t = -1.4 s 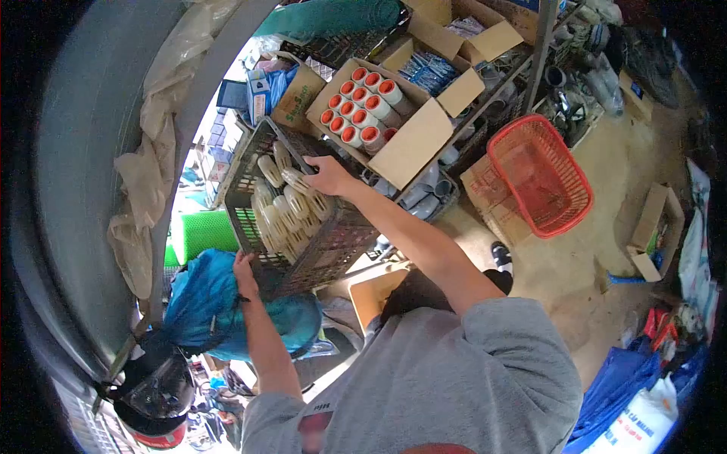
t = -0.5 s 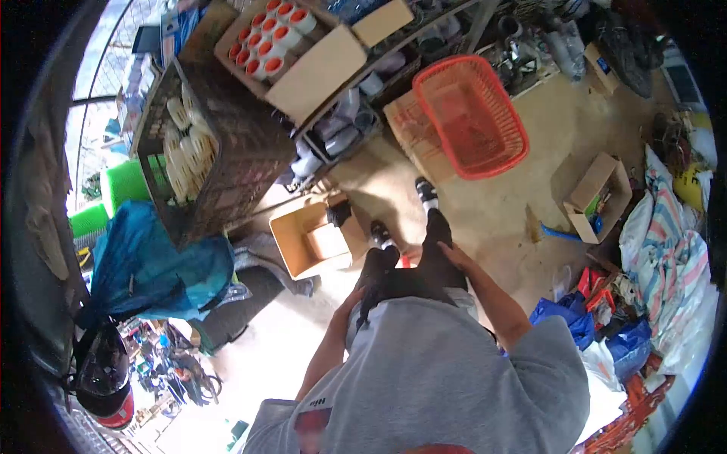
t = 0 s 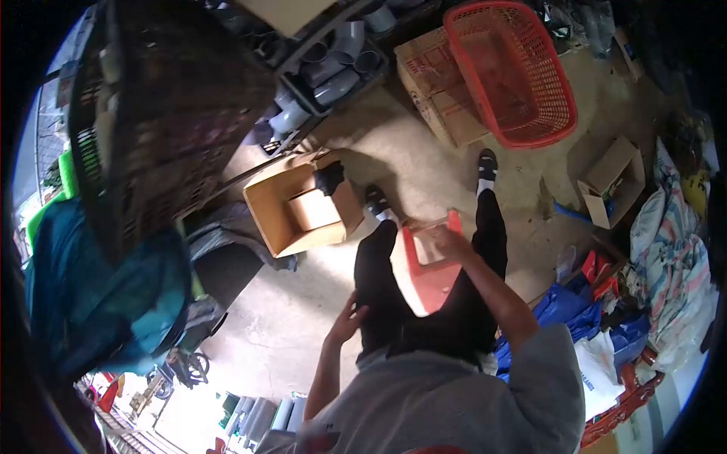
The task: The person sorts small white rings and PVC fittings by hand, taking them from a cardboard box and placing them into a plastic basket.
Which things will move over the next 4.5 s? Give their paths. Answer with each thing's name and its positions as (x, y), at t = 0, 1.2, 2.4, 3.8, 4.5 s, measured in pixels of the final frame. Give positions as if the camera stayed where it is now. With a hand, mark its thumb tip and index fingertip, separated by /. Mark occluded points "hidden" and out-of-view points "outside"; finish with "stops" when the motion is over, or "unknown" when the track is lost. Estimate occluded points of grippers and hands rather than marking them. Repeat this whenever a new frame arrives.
small red plastic stool: (434, 263) (446, 195) (452, 182) stops
black cloth: (328, 177) (339, 226) (553, 194) stops
cardboard box of white and orange rings: outside outside outside (418, 135) (412, 119)
left hand: (365, 309)/(359, 292) (316, 222)/(320, 217) outside (465, 266)/(461, 279) (453, 273)/(449, 279)
right hand: (433, 248)/(434, 230) (442, 208)/(433, 196) (510, 150)/(504, 139) (510, 141)/(479, 147) (474, 141)/(444, 146)

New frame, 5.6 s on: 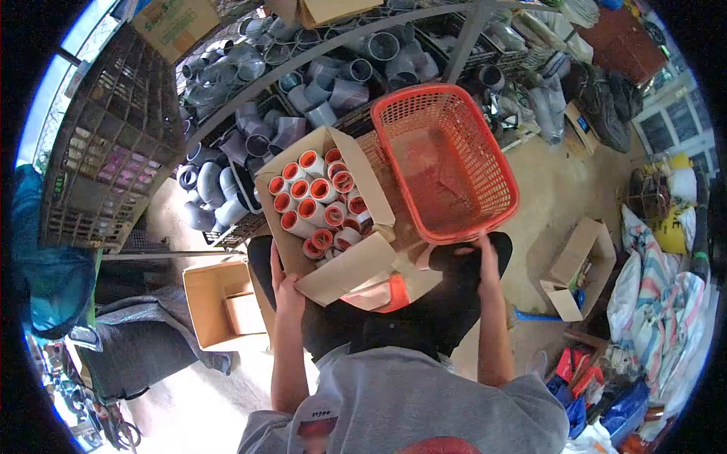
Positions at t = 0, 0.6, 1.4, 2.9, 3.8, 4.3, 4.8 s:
black cloth: (452, 261) (452, 261) (452, 261) (469, 283) (430, 270) (361, 229) (387, 248)
cardboard box of white and orange rings: (326, 212) (372, 180) (377, 185) (367, 199) stops
red plastic basket: (444, 162) (470, 175) (482, 169) (465, 175) stops
white ring with orange core: hidden hidden hidden (339, 191) (411, 214) (399, 225) (414, 234)
left hand: (299, 278)/(277, 242) (329, 223)/(320, 186) (330, 213)/(324, 193) (355, 200)/(350, 183) (400, 266)/(393, 220) (369, 249)/(370, 225) (351, 224)/(373, 191)
right hand: (478, 232)/(465, 237) (495, 242)/(493, 240) (536, 215)/(531, 215) (487, 266)/(470, 261) (416, 220)/(422, 206) (414, 240)/(416, 221) (417, 233)/(418, 214)

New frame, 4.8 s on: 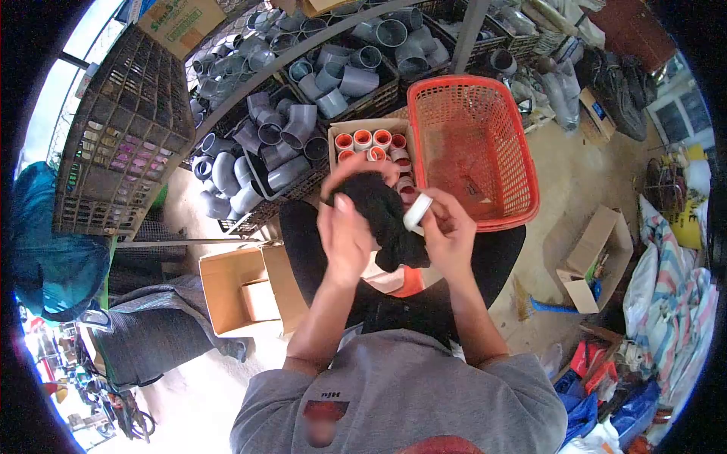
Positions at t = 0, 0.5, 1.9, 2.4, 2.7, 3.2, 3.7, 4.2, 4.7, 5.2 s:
black cloth: (382, 218) (412, 230) (400, 234) (387, 222) (362, 229) (428, 225) (365, 219) (392, 246) (367, 204) (408, 213)
white ring with orange core: (418, 211) (436, 216) (421, 225) (410, 217) (417, 210) (414, 219) (411, 229) (405, 251) (391, 224) (429, 214)
left hand: (344, 193)/(369, 163) (392, 238)/(418, 208) (411, 242)/(395, 205) (399, 235)/(389, 204) (368, 215)/(357, 187) (428, 259)/(443, 227) (383, 232)/(392, 217) (384, 252)/(397, 225) (344, 190)/(347, 189) (406, 247)/(417, 208)
right hand: (421, 210)/(422, 190) (433, 209)/(421, 193) (424, 226)/(426, 215) (410, 219)/(417, 209) (419, 213)/(408, 216) (409, 232)/(412, 210) (410, 232)/(410, 219) (404, 254)/(406, 246) (408, 227)/(401, 225) (435, 213)/(425, 215)

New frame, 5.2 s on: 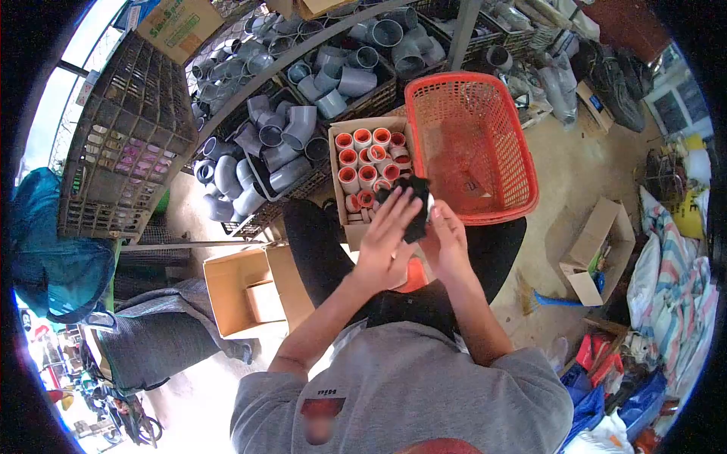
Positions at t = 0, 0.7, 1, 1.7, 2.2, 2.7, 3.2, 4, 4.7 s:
black cloth: (409, 207) (408, 213) (383, 213) (380, 218) (376, 208) (392, 225) (396, 205) (408, 207) (396, 221)
white ring with orange core: (429, 207) (420, 213) (416, 215) (350, 190) (363, 216) (375, 215) (379, 208) (397, 218) (379, 208)
left hand: (407, 240)/(417, 200) (396, 240)/(425, 225) (392, 224)/(392, 188) (366, 200)/(347, 174) (378, 229)/(366, 206) (371, 219)/(371, 199) (374, 207)/(381, 188) (391, 221)/(393, 197) (377, 215)/(372, 187)
right hand: (435, 205)/(426, 208) (439, 205)/(428, 207) (441, 203)/(420, 208) (394, 227)/(401, 217) (387, 222)/(388, 210) (387, 224)/(389, 216) (397, 218)/(399, 199) (417, 216)/(418, 202) (401, 218)/(404, 206)

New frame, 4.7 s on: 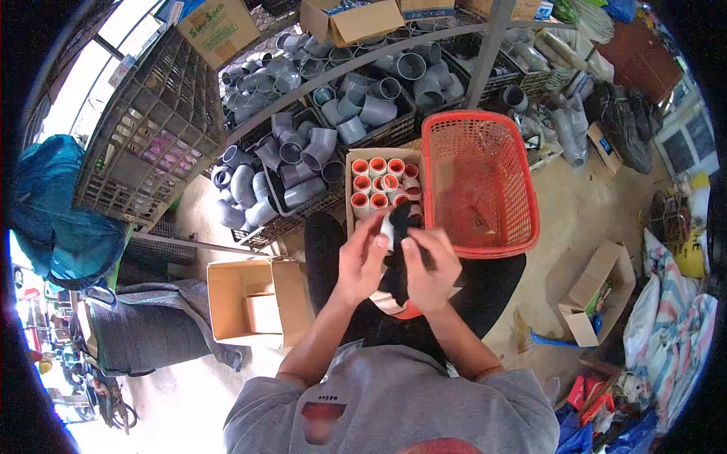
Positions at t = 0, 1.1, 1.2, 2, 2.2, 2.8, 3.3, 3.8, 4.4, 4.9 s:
black cloth: (402, 244) (400, 240) (388, 250) (406, 271) (412, 257) (440, 214) (427, 227) (417, 223) (391, 229) (389, 241)
white ring with orange core: (387, 232) (385, 222) (365, 204) (411, 222) (436, 210) hidden hidden (399, 238) (417, 228) (403, 250)
left hand: (385, 238)/(383, 211) (382, 232)/(376, 201) (364, 217)/(352, 189) (406, 254)/(387, 204) (415, 274)/(405, 237) (432, 260)/(436, 217) (418, 263)/(431, 233) (378, 216)/(404, 209) (371, 236)/(380, 225) (366, 223)/(384, 221)
right hand: (407, 241)/(410, 231) (407, 248)/(409, 240) (408, 251)/(410, 244) (419, 238)/(408, 232) (453, 219)/(431, 204) (427, 246)/(427, 217) (419, 248)/(423, 222) (405, 257)/(398, 226) (413, 243)/(429, 218) (396, 269)/(408, 235)

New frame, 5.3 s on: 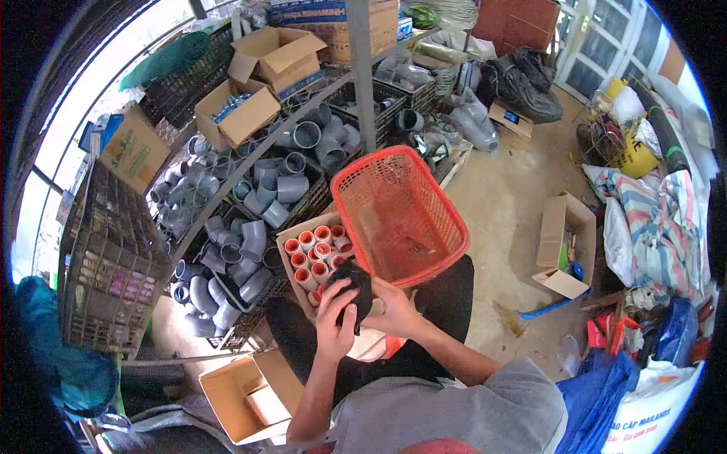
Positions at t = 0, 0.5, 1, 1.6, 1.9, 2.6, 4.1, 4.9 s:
black cloth: (350, 293) (366, 337) (353, 348) (302, 343) (305, 338) (286, 276) (337, 278) (322, 298)
white ring with orange core: (350, 323) (364, 346) (348, 327) (366, 223) stops
white ring with orange core: hidden hidden (322, 249) (322, 249) (322, 249) (332, 277) hidden (345, 287)
left hand: (352, 306)/(356, 293) (343, 318)/(362, 313) (334, 320)/(346, 315) (289, 329)/(294, 337) (292, 323)/(297, 330) (280, 288)/(282, 272) (342, 311)/(344, 298) (320, 289)/(305, 278)
right hand: (362, 318)/(363, 291) (368, 351)/(362, 331) (356, 342)/(350, 312) (378, 219)/(380, 208) (322, 244)/(319, 237) (323, 273)/(314, 274) (343, 285)/(338, 268) (337, 277)/(347, 291)

